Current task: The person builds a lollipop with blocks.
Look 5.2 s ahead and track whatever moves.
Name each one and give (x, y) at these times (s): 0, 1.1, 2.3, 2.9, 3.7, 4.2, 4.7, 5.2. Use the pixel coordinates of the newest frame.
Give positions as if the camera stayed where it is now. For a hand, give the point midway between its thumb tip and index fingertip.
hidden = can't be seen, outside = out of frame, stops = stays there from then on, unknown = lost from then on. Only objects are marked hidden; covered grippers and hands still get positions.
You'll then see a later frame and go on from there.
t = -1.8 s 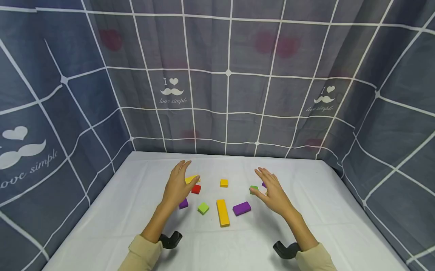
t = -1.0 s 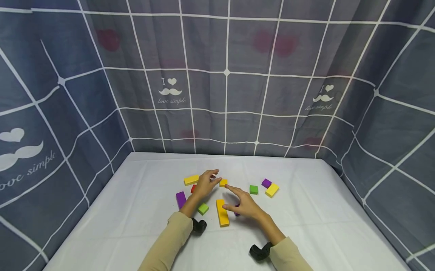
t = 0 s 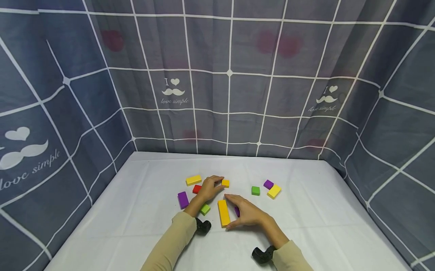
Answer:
long yellow block: (224, 213) (226, 216) (227, 227) stops
small yellow square block: (226, 183) (222, 188) (222, 203) (223, 205) stops
left hand: (223, 184) (219, 189) (219, 205) (220, 207) stops
right hand: (224, 213) (225, 218) (227, 229) stops

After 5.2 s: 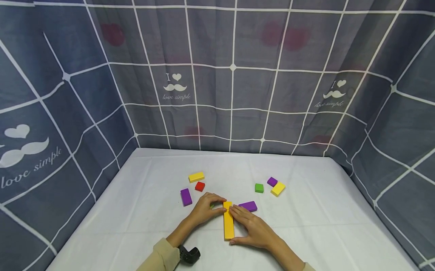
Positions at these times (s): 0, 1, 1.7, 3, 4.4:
purple rectangular block: (186, 196) (186, 196) (186, 197) (189, 191) (223, 196)
left hand: (225, 207) (199, 187) (187, 200) (185, 193) (219, 197)

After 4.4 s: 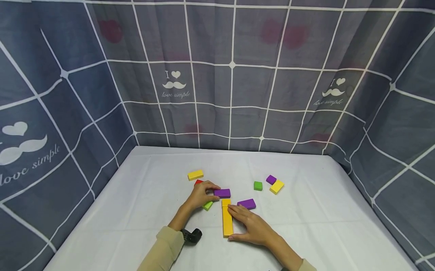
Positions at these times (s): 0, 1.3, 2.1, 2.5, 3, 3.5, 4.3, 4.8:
lime green square block: (208, 205) (208, 205) (208, 205) (208, 205) (208, 205) (205, 205) (220, 182) (226, 186)
left hand: (218, 195) (220, 197) (220, 197) (216, 193) (205, 202) (203, 206) (218, 183) (224, 188)

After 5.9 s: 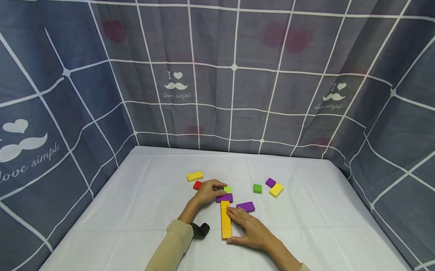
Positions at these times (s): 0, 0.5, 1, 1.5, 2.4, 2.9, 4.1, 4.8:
red square block: (198, 185) (198, 185) (198, 185) (198, 185) (205, 188) (215, 189) (220, 190) (220, 188)
left hand: (225, 191) (224, 188) (204, 179) (197, 186) (205, 189) (213, 188) (218, 189) (215, 182)

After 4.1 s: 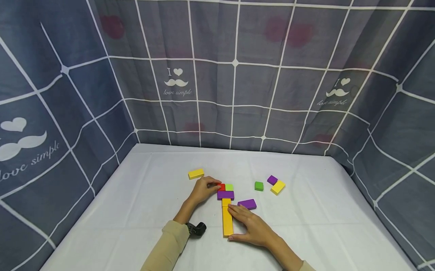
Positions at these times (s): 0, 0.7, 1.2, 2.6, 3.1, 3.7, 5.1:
medium yellow rectangular block: (196, 174) (196, 174) (196, 174) (200, 175) (200, 176) (207, 179) (213, 183)
left hand: (219, 186) (216, 180) (198, 169) (197, 179) (198, 177) (206, 180) (212, 185)

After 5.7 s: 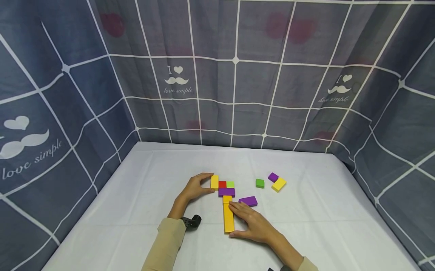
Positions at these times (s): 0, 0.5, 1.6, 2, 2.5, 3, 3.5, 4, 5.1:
green square block: (260, 184) (260, 184) (260, 184) (260, 184) (260, 184) (260, 184) (259, 186) (255, 185) (227, 177)

